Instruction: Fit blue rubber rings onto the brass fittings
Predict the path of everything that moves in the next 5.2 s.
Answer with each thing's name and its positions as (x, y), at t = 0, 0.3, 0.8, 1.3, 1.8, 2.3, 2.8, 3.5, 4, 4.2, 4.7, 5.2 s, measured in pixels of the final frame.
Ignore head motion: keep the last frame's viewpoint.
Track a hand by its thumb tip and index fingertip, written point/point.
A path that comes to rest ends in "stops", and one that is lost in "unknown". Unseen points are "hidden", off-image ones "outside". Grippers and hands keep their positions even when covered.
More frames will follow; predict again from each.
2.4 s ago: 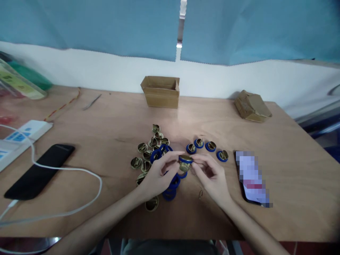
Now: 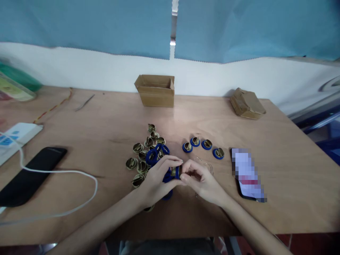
left hand: (185, 179)/(183, 167) (183, 179)/(182, 167) (180, 180)/(183, 168) (178, 180)/(186, 169) (180, 180)/(185, 165) (177, 179)/(185, 170) (176, 181)/(185, 176) (178, 177)/(183, 170) (181, 181)/(187, 168) (186, 185)/(185, 168) (181, 173)/(177, 158) (179, 174)/(180, 161)
right hand: (181, 174)/(186, 179) (180, 175)/(186, 180) (179, 177)/(183, 178) (179, 180)/(186, 180) (179, 180)/(187, 181) (179, 180)/(185, 182) (179, 181)/(183, 186) (182, 179)/(184, 173) (185, 173)/(187, 167) (190, 168)/(191, 163) (194, 164)/(193, 164) (187, 170)/(186, 171)

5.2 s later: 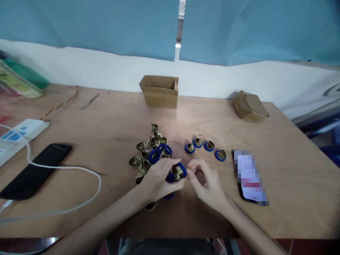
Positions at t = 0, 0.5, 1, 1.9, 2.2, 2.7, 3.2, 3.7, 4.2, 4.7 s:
brass fitting with blue ring: (178, 171) (180, 171) (203, 154) stops
left hand: (181, 174)/(183, 161) (178, 174)/(184, 159) (180, 171)/(184, 165) (168, 154)/(170, 153) (172, 166)/(175, 159) (176, 179)/(174, 174) (182, 177)/(180, 166) (181, 171)/(182, 165) (162, 147)/(163, 141) (158, 143)/(160, 137)
right hand: (190, 170)/(188, 171) (181, 178)/(179, 174) (205, 153)/(205, 157) (203, 153)/(201, 152) (188, 173)/(179, 168) (193, 169)/(190, 163) (192, 172)/(192, 172) (192, 169)/(192, 173) stops

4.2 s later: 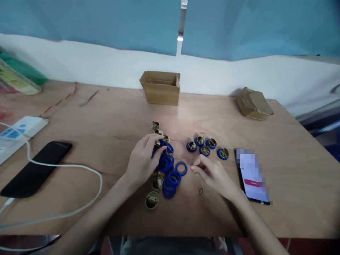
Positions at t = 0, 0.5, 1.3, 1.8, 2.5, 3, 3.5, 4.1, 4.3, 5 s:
blue rubber ring: (158, 145) (157, 141) (157, 130) (159, 130) (158, 131) (185, 153) (190, 161) (191, 165) (191, 165) (195, 158)
brass fitting: (158, 132) (158, 132) (159, 134) (159, 134) (158, 132) (188, 152) (191, 161) (190, 167) (190, 167) (195, 160)
left hand: (164, 146)/(165, 139) (160, 142)/(162, 135) (162, 132)/(158, 129) (160, 129)/(161, 128) (157, 128)/(160, 125) (177, 160)/(186, 156) (183, 174)/(191, 170) (186, 177)/(190, 175) (185, 177)/(189, 175) (187, 165)/(190, 157)
right hand: (192, 165)/(195, 171) (192, 167)/(193, 172) (193, 167)/(191, 171) (191, 168)/(190, 171) (191, 169)/(190, 172) (192, 169)/(191, 163) (193, 172)/(191, 164) (193, 173)/(190, 158) (193, 173)/(189, 159) (197, 164)/(195, 154)

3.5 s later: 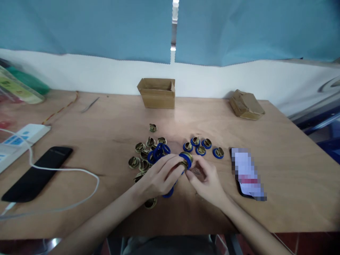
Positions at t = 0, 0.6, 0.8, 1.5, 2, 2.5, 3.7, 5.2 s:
blue rubber ring: (185, 159) (186, 163) (185, 163) (189, 157) (186, 160) (185, 160) (178, 160) (170, 168)
brass fitting: (185, 159) (184, 165) (184, 165) (189, 157) (186, 162) (185, 162) (178, 160) (170, 169)
left hand: (179, 172)/(185, 167) (181, 174)/(184, 173) (180, 174)/(184, 172) (182, 163)/(185, 156) (182, 165)/(182, 165) (179, 160)/(185, 160) (180, 164)/(181, 157) (183, 166)/(178, 176)
right hand: (188, 170)/(185, 162) (188, 171)/(185, 156) (188, 172)/(184, 158) (191, 162)/(189, 153) (188, 166)/(185, 154) (191, 163)/(183, 152) (190, 159)/(187, 155) (191, 162)/(186, 155)

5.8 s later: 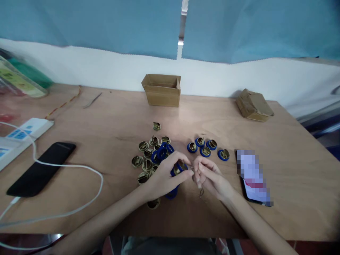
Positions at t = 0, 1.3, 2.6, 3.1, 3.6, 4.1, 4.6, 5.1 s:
blue rubber ring: (180, 167) (185, 173) (186, 172) (186, 172) (183, 168) (188, 176) (184, 173) (216, 150)
brass fitting: (179, 169) (187, 172) (184, 173) (184, 173) (186, 169) (186, 176) (187, 173) (218, 150)
left hand: (189, 170)/(188, 167) (190, 181)/(194, 160) (192, 181)/(193, 161) (193, 183)/(194, 161) (195, 181)/(190, 161) (197, 193)/(190, 168) (189, 176)/(186, 169) (180, 161)/(180, 152)
right hand: (198, 164)/(196, 171) (191, 167)/(193, 172) (189, 169)/(196, 175) (190, 170)/(197, 177) (192, 169)/(193, 173) (190, 169)/(195, 160) (190, 176)/(190, 171) (220, 147)/(221, 152)

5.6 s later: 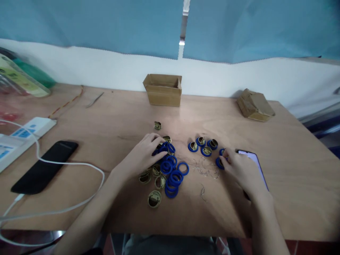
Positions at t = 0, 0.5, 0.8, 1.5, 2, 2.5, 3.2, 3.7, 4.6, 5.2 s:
blue rubber ring: (163, 146) (164, 144) (161, 141) (166, 138) (167, 136) (167, 138) (189, 153) (193, 160) (193, 156) (194, 157)
brass fitting: (167, 140) (167, 140) (167, 140) (167, 140) (166, 139) (165, 139) (189, 153) (193, 161) (194, 157) (195, 159)
left hand: (166, 151)/(167, 145) (163, 145)/(164, 144) (160, 138)/(166, 136) (164, 138)/(167, 139) (166, 136)/(169, 137) (166, 137)/(167, 138) (184, 160)/(189, 158) (189, 171)/(196, 167) (185, 159)/(186, 148) (185, 158)/(187, 157)
right hand: (223, 156)/(224, 160) (211, 152)/(213, 156) (210, 153)/(211, 160) (203, 158)/(205, 166) (200, 161)/(202, 168) (199, 161)/(203, 169) (192, 166)/(193, 151) (194, 167)/(191, 154) (197, 162)/(194, 153) (195, 162)/(195, 153)

